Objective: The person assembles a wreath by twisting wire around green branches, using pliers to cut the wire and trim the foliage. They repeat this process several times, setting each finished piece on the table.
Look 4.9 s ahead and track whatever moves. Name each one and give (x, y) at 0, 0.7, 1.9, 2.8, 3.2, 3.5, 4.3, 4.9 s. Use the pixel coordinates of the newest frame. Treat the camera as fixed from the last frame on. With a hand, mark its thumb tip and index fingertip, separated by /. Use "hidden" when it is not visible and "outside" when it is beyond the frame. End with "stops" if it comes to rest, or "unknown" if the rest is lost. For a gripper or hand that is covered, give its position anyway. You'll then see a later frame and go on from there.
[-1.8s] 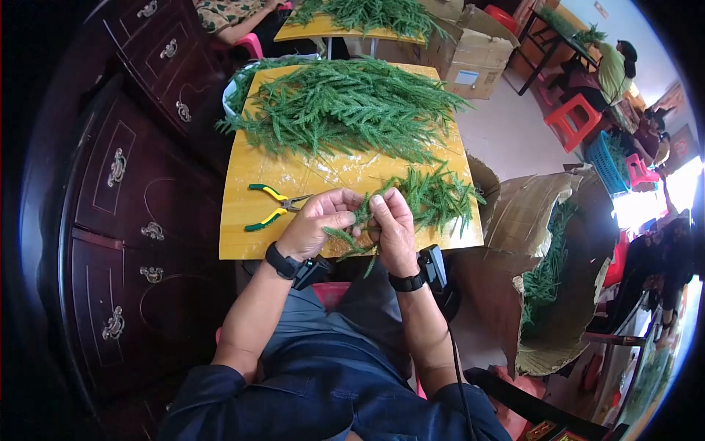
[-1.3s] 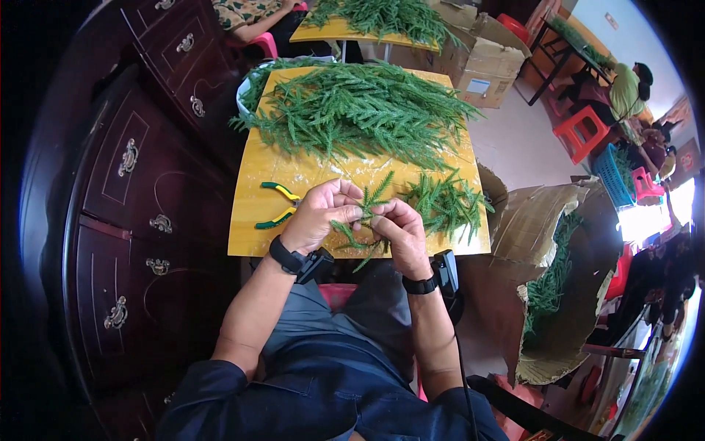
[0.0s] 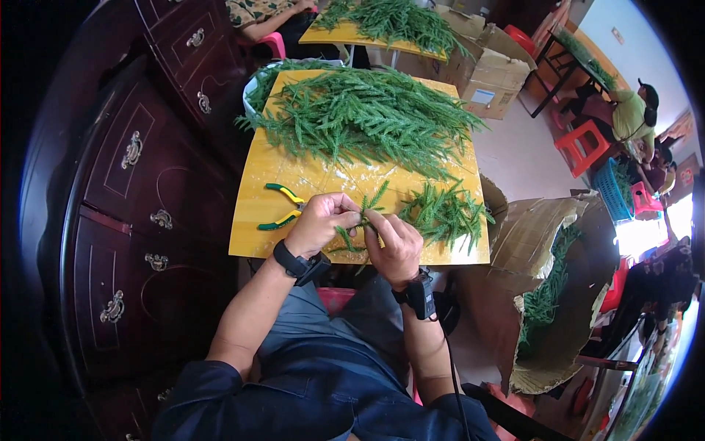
green sprig bunch with wire: (362, 225) (357, 226) (354, 236) (361, 246) (361, 237) (358, 234) (355, 238) (349, 240)

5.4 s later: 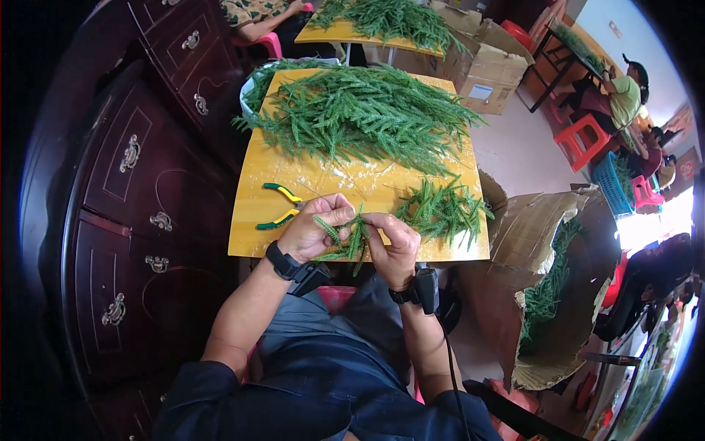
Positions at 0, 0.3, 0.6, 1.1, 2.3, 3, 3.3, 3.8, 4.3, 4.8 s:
green sprig bunch with wire: (352, 237) (354, 237) (357, 238) (366, 248) (358, 247) (356, 235) (354, 232) (362, 233) (358, 227) (364, 229)
left hand: (350, 208)/(348, 212) (354, 207)/(352, 212) (358, 210)/(355, 214) (366, 228)/(362, 227) (357, 229)/(353, 226) (351, 212)/(349, 209) (349, 204)/(347, 203) (363, 220)/(359, 217) (352, 209)/(356, 207) (356, 212)/(360, 213)
right hand: (370, 224)/(368, 221) (372, 227)/(369, 221) (378, 224)/(375, 218) (372, 222)/(368, 229) (371, 226)/(364, 232) (369, 224)/(373, 209) (365, 227)/(380, 207) (369, 231)/(374, 216) (367, 224)/(373, 215) (378, 221)/(383, 217)

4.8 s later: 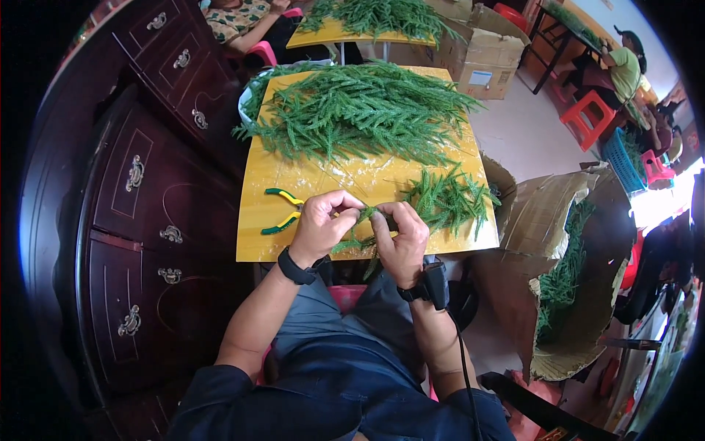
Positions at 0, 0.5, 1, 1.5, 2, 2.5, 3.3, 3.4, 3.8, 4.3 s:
green sprig bunch with wire: (365, 225) (365, 225) (364, 233) (362, 234) (361, 239) (360, 248) (362, 234) stops
left hand: (355, 209)/(359, 210) (363, 213)/(361, 209) (364, 214)/(362, 210) (357, 212)/(363, 211) (354, 212)/(360, 218) (355, 235)/(356, 229) (358, 225)/(360, 213) (357, 221)/(359, 211) (360, 220)/(356, 216) (363, 222)/(358, 225)
right hand: (377, 216)/(382, 212) (376, 214)/(380, 212) (375, 216)/(370, 219) (374, 219)/(370, 221) (374, 221)/(374, 218) (370, 231)/(371, 227) (371, 226)/(373, 228) (368, 226)/(372, 228) (374, 221)/(376, 222) (372, 222)/(375, 222)

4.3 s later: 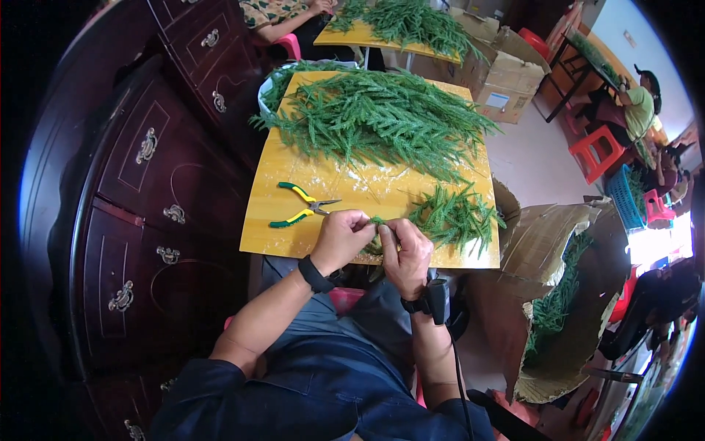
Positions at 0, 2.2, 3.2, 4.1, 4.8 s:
green sprig bunch with wire: (374, 235) (386, 226) (379, 225) (375, 232) (365, 238)
left hand: (373, 228)/(368, 230) (369, 224)/(372, 226) (375, 223)/(369, 198) (365, 220)/(370, 213) (365, 229)/(365, 227)

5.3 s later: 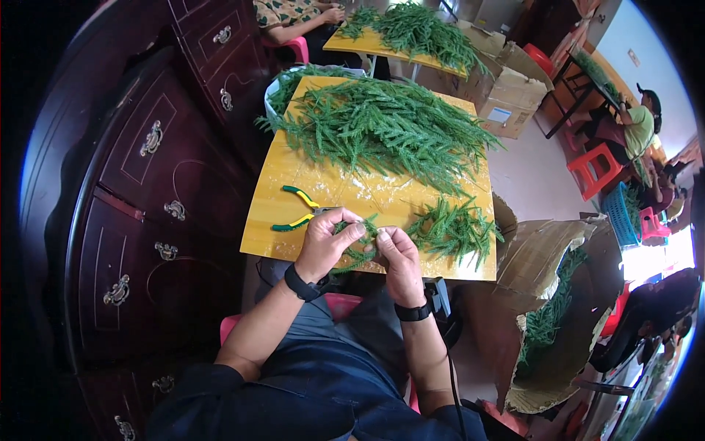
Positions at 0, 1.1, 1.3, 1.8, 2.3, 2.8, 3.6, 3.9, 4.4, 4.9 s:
green and yellow pliers: (312, 211) (312, 211) (312, 211) (312, 211) (312, 211) (312, 211) (310, 212) (296, 222) (318, 262) (343, 240)
green sprig bunch with wire: (362, 243) (365, 247) (368, 249) (366, 251) (365, 244) (365, 244) (382, 237) (381, 229) (391, 228) (375, 230)
left hand: (366, 229)/(363, 230) (366, 230)/(364, 229) (371, 234)/(369, 233) (371, 234)/(368, 233) (370, 229)/(369, 228) (368, 231)/(370, 229) (292, 234)/(304, 197) (284, 236)/(290, 217) (307, 288)/(317, 275) (329, 262)/(336, 248)
right hand: (383, 234)/(376, 239) (384, 240)/(375, 241) (386, 241)/(376, 237) (383, 249)/(364, 234) (379, 239)/(389, 220) (378, 238)/(378, 228) (399, 231)/(396, 232) (401, 229)/(399, 233) (397, 234)/(404, 233) (381, 241)/(388, 239)

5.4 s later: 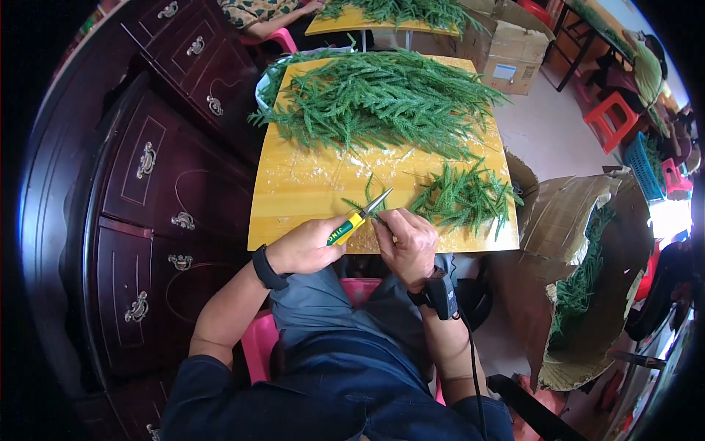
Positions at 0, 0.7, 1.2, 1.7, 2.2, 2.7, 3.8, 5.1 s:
green sprig bunch with wire: (372, 207) (373, 208) (375, 209) (375, 207) (378, 210) (373, 214) (380, 210) (395, 207)
left hand: (341, 248)/(352, 234) (346, 247)/(354, 229) (343, 252)/(354, 238) (345, 250)/(353, 239) (347, 252)/(352, 231) (354, 253)/(352, 238) (367, 249)/(366, 239) (360, 254)/(364, 233)
right hand: (379, 224)/(384, 221) (379, 224)/(384, 222) (378, 225)/(381, 223) (378, 225)/(381, 222) (380, 224)/(385, 224) (374, 227)/(382, 229) (383, 225)/(389, 225) (411, 202)/(413, 194)

